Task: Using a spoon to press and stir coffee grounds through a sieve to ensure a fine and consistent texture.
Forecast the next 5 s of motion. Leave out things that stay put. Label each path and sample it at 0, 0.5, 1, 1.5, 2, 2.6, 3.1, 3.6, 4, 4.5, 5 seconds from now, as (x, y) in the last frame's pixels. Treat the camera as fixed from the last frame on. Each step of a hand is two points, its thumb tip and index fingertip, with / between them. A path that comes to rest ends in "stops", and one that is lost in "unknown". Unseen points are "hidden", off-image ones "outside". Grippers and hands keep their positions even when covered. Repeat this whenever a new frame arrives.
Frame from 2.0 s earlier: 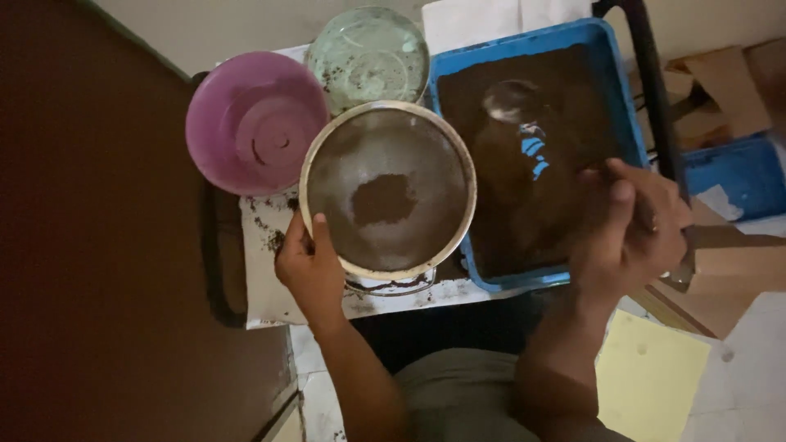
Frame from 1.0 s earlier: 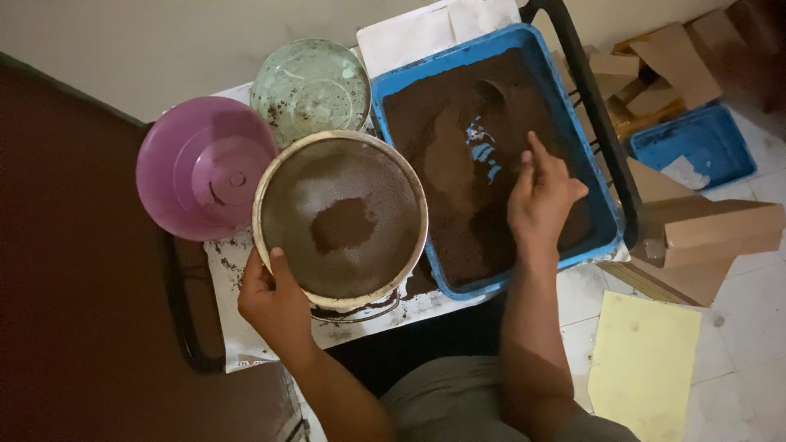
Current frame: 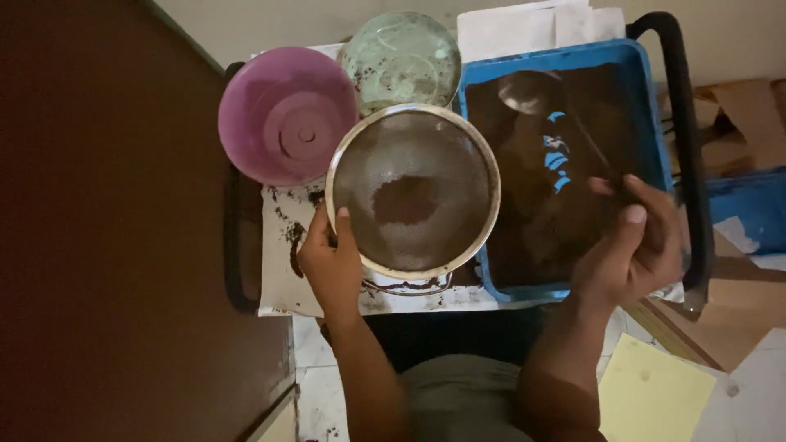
long-handled metal spoon: (577, 125) (651, 171) (637, 128) (614, 119) (581, 132) (671, 157) (635, 151) (609, 151) (614, 131) (622, 127) (618, 143)
left hand: (343, 216)/(334, 198) (343, 214)/(331, 196) (344, 215)/(333, 195) (342, 214)/(333, 195) (348, 216)/(339, 197) (306, 247)/(285, 211) (313, 228)/(342, 234) (334, 210)/(339, 200) (341, 213)/(340, 201) (337, 217)/(323, 198) (338, 215)/(324, 190)
right hand: (640, 206)/(635, 184) (699, 188)/(697, 198) (662, 162)/(651, 146) (638, 151)/(634, 133) (646, 206)/(637, 191) (700, 195)/(696, 181) (646, 183)/(646, 167) (646, 180)/(629, 172) (636, 190)/(638, 178) (668, 187)/(665, 162) (647, 178)/(639, 156)

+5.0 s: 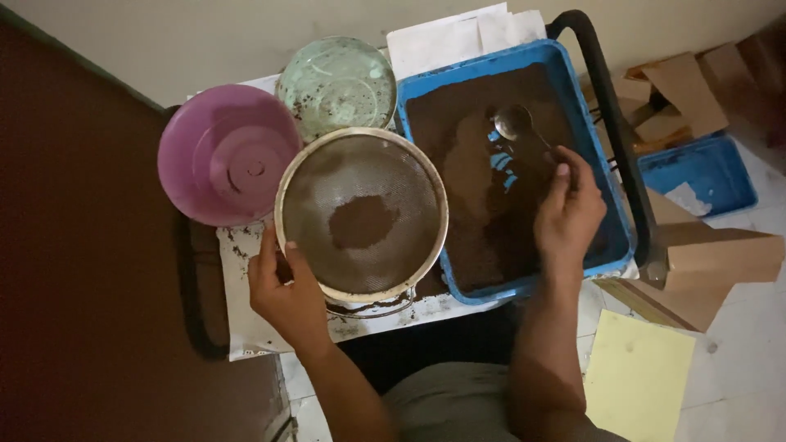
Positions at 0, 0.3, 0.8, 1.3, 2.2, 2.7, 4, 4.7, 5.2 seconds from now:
long-handled metal spoon: (537, 140) (522, 144) (536, 136) (513, 117) (528, 119) (486, 132) (511, 125) (534, 109) (527, 112)
right hand: (567, 168)/(557, 149) (550, 171)/(540, 154) (575, 171)/(560, 153) (558, 170)/(547, 151) (562, 143)/(550, 128) (552, 192)/(546, 171) (556, 166)/(552, 149) (560, 125)/(555, 113) (561, 125)/(549, 117)

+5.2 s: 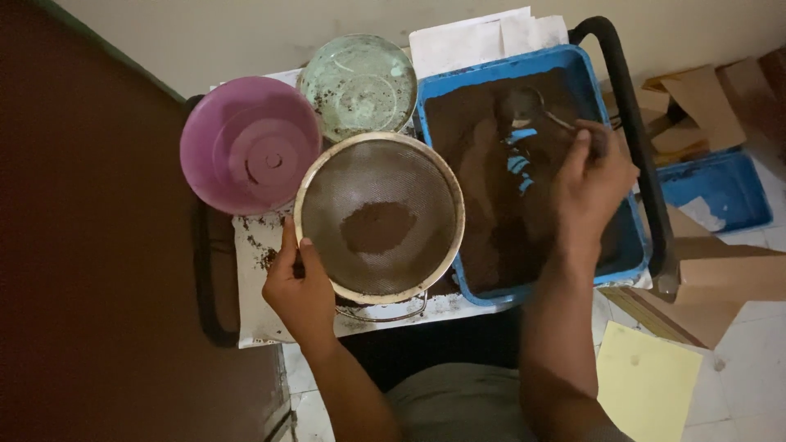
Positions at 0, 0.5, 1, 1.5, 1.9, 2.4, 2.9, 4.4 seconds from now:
long-handled metal spoon: (553, 118) (525, 133) (565, 95) (544, 110) (531, 116) (543, 96) (536, 105) (546, 105)
right hand: (588, 133)/(576, 124) (589, 193)/(582, 176) (593, 118)/(587, 106) (573, 128)/(561, 121) (583, 152)/(568, 143) (573, 117)/(559, 98) (575, 114)/(560, 109) (572, 116)/(565, 108)

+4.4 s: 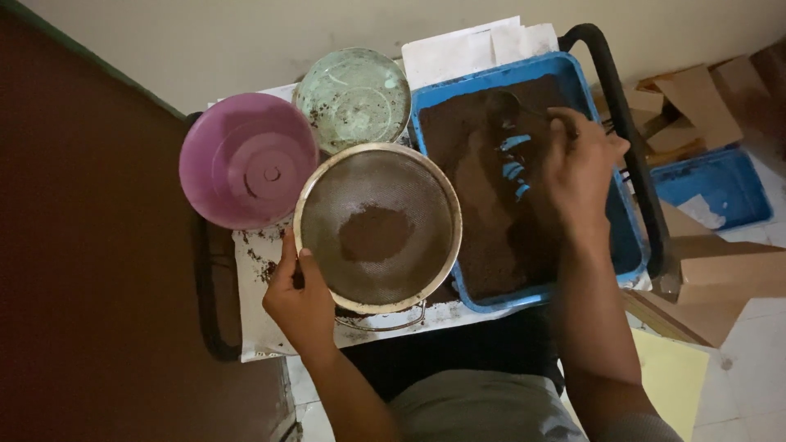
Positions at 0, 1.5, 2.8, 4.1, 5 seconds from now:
long-handled metal spoon: (531, 112) (592, 160) (528, 149) (545, 174) (513, 158)
right hand: (556, 122)/(549, 114) (616, 183)/(613, 163) (579, 222)/(575, 204) (578, 184)/(570, 181) (562, 201)/(560, 189)

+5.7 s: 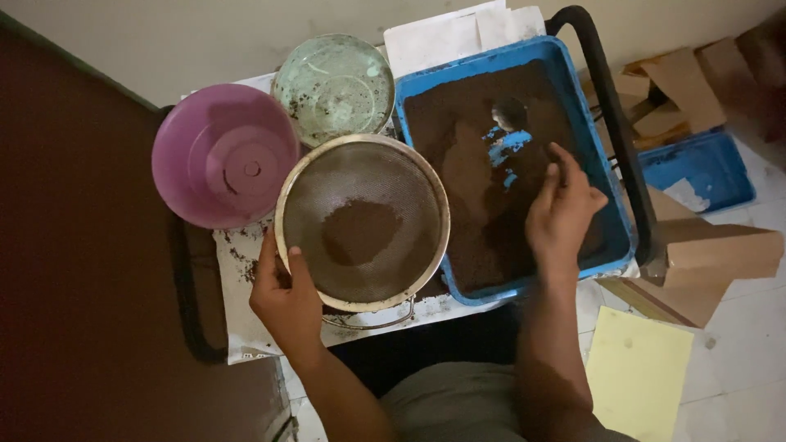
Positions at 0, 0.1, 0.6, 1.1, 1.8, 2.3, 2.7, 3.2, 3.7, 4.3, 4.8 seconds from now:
long-handled metal spoon: (532, 136) (520, 135) (541, 146) (459, 162) (556, 143) (516, 132) (518, 145) (521, 144) (507, 148) (535, 142) (530, 145)
right hand: (553, 170)/(552, 151) (546, 170)/(539, 150) (575, 168)/(567, 158) (516, 215)/(505, 199) (588, 172)/(580, 158) (533, 171)/(531, 150) (537, 177)/(536, 157) (572, 191)/(560, 172) (569, 203)/(544, 177) (565, 172)/(553, 146) (559, 174)/(546, 149)

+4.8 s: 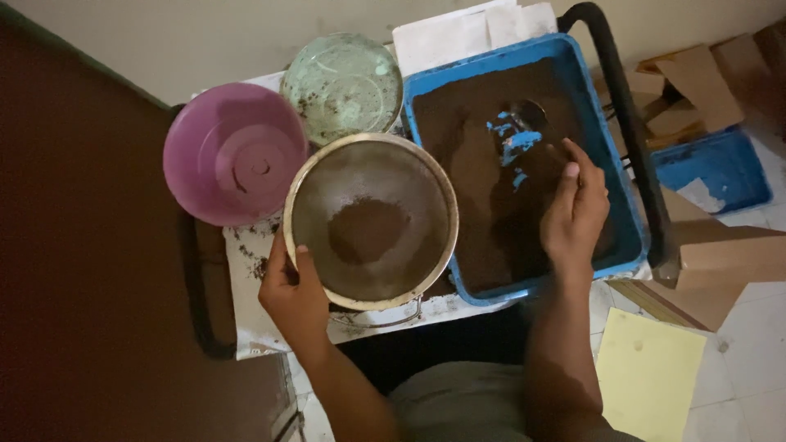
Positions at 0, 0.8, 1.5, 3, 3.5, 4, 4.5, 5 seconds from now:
round metal mesh sieve: (371, 221) (373, 218) (297, 215) (300, 215) stops
long-handled metal spoon: (548, 139) (545, 161) (516, 184) (407, 224) (408, 218) (401, 195) (394, 197) (399, 185)
left hand: (298, 250)/(281, 224) (303, 250)/(292, 233) (241, 275)/(233, 255) (245, 270)/(237, 257) (247, 268)/(243, 254) (244, 267)/(238, 256) (246, 269)/(240, 255) (247, 264)/(241, 250)
right hand: (578, 168)/(565, 142) (624, 211)/(594, 179) (624, 240)/(584, 212) (422, 254)/(414, 246) (428, 190)/(425, 203) (401, 171)/(409, 189) (396, 172)/(394, 175) (395, 157)/(396, 157)

